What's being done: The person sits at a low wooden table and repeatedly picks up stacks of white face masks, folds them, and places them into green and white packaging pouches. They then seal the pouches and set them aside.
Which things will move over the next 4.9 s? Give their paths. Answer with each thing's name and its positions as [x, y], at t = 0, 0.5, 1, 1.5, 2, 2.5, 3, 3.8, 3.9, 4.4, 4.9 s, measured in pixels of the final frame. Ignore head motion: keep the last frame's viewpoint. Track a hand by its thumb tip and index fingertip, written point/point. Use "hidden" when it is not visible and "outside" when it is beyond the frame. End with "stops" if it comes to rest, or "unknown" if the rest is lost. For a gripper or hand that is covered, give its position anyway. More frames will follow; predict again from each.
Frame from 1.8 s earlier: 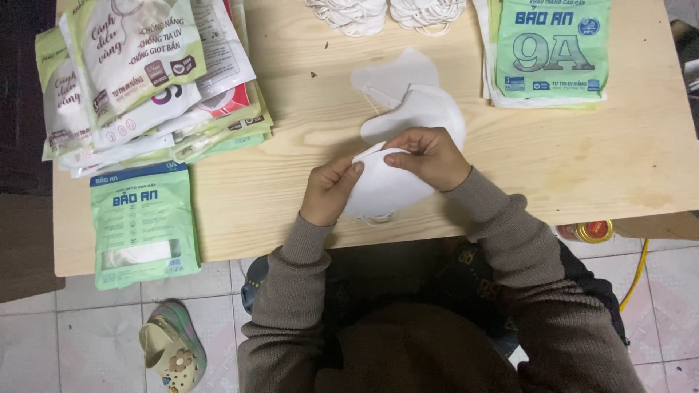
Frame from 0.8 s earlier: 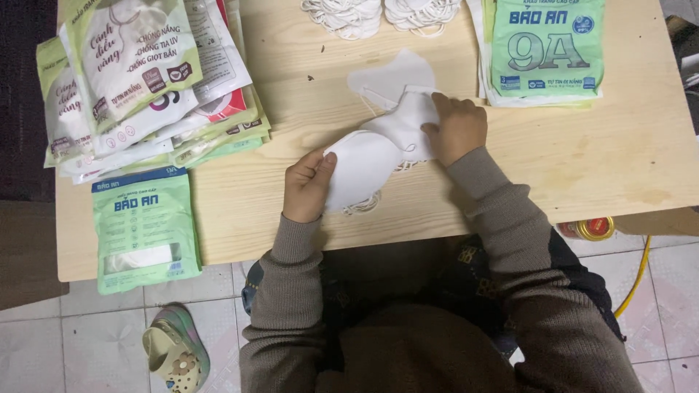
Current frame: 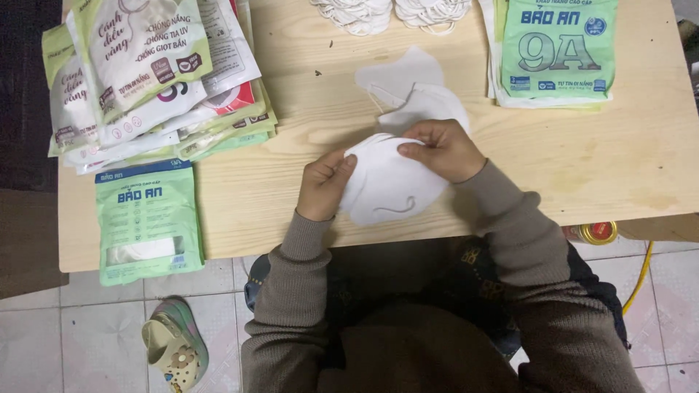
stack of white face masks: [374, 177] [381, 182] [369, 168] [370, 168] [362, 166] [375, 172] [386, 176] [365, 159] [369, 163] [367, 165] [360, 166]
white folded face mask: [431, 108] [431, 108] [422, 121] [430, 117] [409, 159] [386, 175] [388, 178] hidden hidden hidden hidden
white folded face mask: hidden hidden hidden hidden hidden [437, 110] [437, 110] [430, 117] [427, 119] [435, 106] [412, 161]
left hand: [350, 156]/[356, 147] [362, 159]/[367, 148] [340, 151]/[344, 141] [342, 151]/[347, 142] [340, 150]/[345, 141] [349, 150]/[356, 141] [361, 159]/[363, 146] [336, 151]/[336, 136] [338, 150]/[338, 135] [339, 150]/[340, 138] [338, 151]/[342, 143]
right hand: [401, 148]/[400, 138] [394, 147]/[393, 136] [437, 123]/[451, 100] [453, 102]/[459, 91] [425, 141]/[420, 110] [393, 156]/[393, 149] [390, 159]/[389, 149] [437, 125]/[455, 97] [436, 125]/[453, 96] [456, 103]/[470, 73] [419, 148]/[416, 116]

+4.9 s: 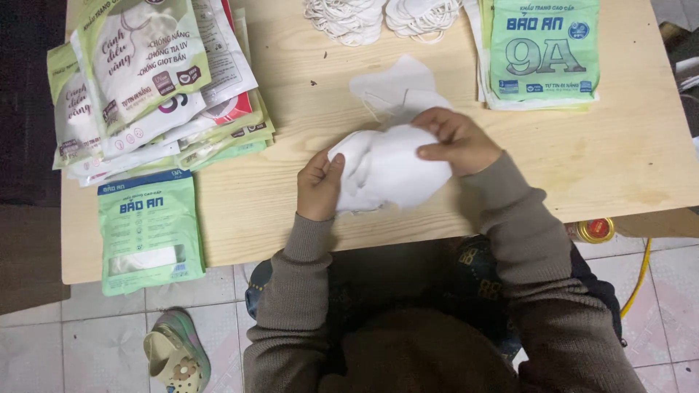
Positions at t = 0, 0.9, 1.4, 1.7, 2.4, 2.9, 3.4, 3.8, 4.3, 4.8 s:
stack of white face masks: [356, 171] [373, 178] [375, 183] [377, 184] [362, 182] [376, 179] [359, 168] [355, 167] [358, 168] [372, 177]
white folded face mask: [405, 165] [388, 178] [387, 183] [384, 184] [399, 169] [384, 179] hidden hidden hidden hidden
white folded face mask: hidden [423, 112] [423, 112] [423, 112] [423, 112] [423, 112] [418, 120] [419, 119] [435, 106] [380, 180]
left hand: [335, 157]/[338, 149] [344, 155]/[350, 147] [348, 159]/[356, 154] [352, 160]/[360, 153] [348, 158]/[351, 149] [344, 159]/[354, 155] [333, 151]/[335, 139] [327, 150]/[327, 138] [332, 152]/[334, 142] [351, 157]/[353, 147]
right hand: [412, 152]/[409, 121] [400, 161]/[404, 151] [399, 160]/[400, 153] [395, 164]/[396, 157] [415, 147]/[418, 136] [394, 151]/[393, 143] [431, 117]/[446, 97] [431, 126]/[449, 90] [457, 96]/[464, 91] [391, 159]/[393, 156]

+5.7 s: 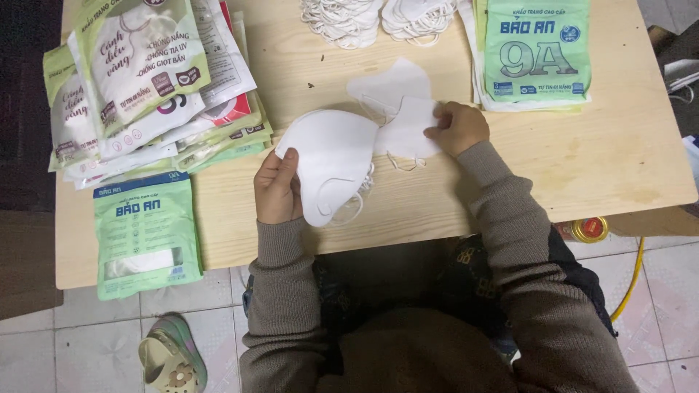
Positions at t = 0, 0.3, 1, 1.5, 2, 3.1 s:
stack of white face masks: [329, 160] [336, 162] [347, 173] [370, 176] [356, 165] [379, 161]
white folded face mask: [410, 129] [413, 129] [386, 166] [374, 178] hidden hidden
left hand: [292, 149]/[295, 137] [298, 149]/[301, 138] [329, 156]/[329, 143] [350, 161]/[350, 149] [325, 151]/[327, 143] [335, 142]/[367, 131]
right hand: [427, 132]/[436, 115] [427, 131]/[441, 104] [395, 156]/[391, 135] [381, 164]/[385, 153] [394, 163]/[376, 139] [388, 168]/[380, 144]

